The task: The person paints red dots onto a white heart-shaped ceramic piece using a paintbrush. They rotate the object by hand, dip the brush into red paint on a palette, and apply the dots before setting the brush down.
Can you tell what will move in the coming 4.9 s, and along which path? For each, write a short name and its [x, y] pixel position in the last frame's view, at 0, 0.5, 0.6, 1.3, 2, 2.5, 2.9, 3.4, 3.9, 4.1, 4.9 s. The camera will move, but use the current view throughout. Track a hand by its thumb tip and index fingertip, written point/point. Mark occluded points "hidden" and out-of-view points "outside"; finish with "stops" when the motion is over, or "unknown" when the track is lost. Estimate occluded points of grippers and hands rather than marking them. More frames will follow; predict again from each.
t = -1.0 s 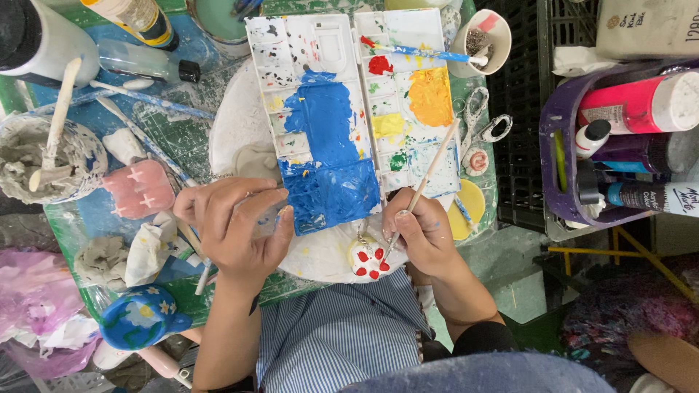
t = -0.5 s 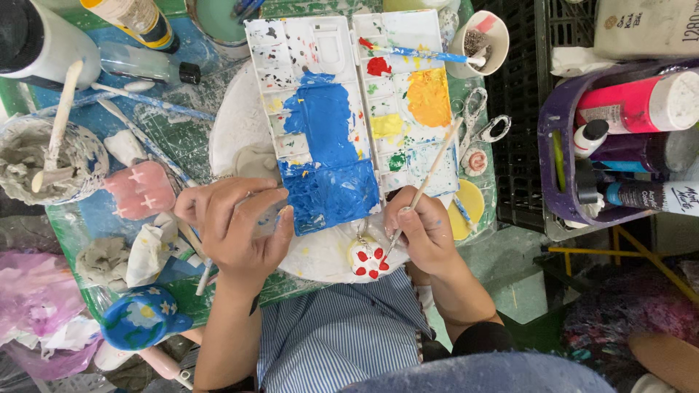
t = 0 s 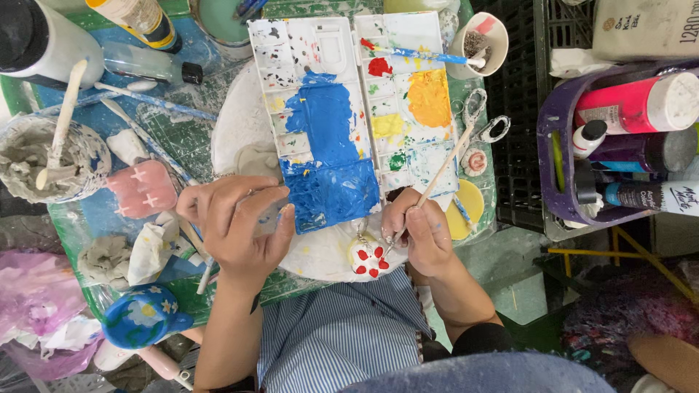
thin wooden-handled paintbrush: [427, 192] [428, 192] [428, 192] [432, 192] [472, 222] [498, 234] [493, 253] [492, 282] [485, 281] [486, 280] [449, 268]
left hand: [292, 199]/[281, 195] [294, 201]/[282, 194] [294, 201]/[282, 194] [293, 202]/[281, 195] [291, 200]/[280, 195] [276, 196]/[274, 195] [273, 200]/[268, 200] [266, 282]/[269, 279] [269, 288]/[264, 287] [259, 283]/[262, 281] [264, 275]/[263, 269]
right hand: [418, 210]/[398, 228] [418, 212]/[398, 228] [420, 212]/[399, 227] [424, 209]/[404, 226] [447, 227]/[432, 227] [488, 234]/[472, 226] [485, 239]/[484, 239] [481, 258]/[478, 246] [467, 262]/[468, 255] [464, 260]/[467, 254] [414, 254]/[420, 252]

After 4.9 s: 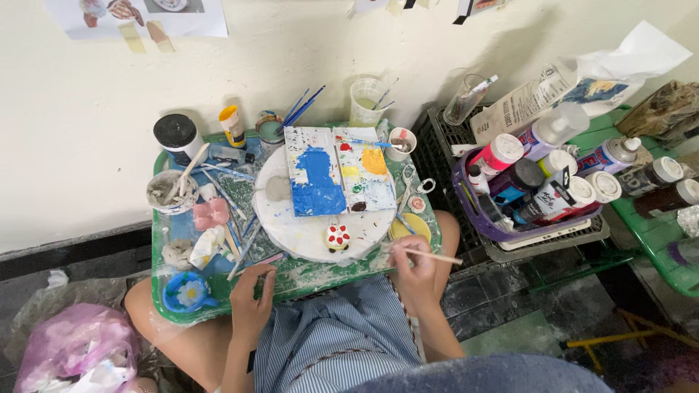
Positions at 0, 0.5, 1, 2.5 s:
thin wooden-handled paintbrush: [424, 254] [397, 263] stops
left hand: [271, 273]/[270, 269] [268, 261]/[265, 253] [268, 247]/[265, 240] [269, 247]/[263, 238]
right hand: [395, 245]/[399, 243] [377, 252]/[385, 248] [373, 248]/[380, 242] [373, 249]/[378, 244]

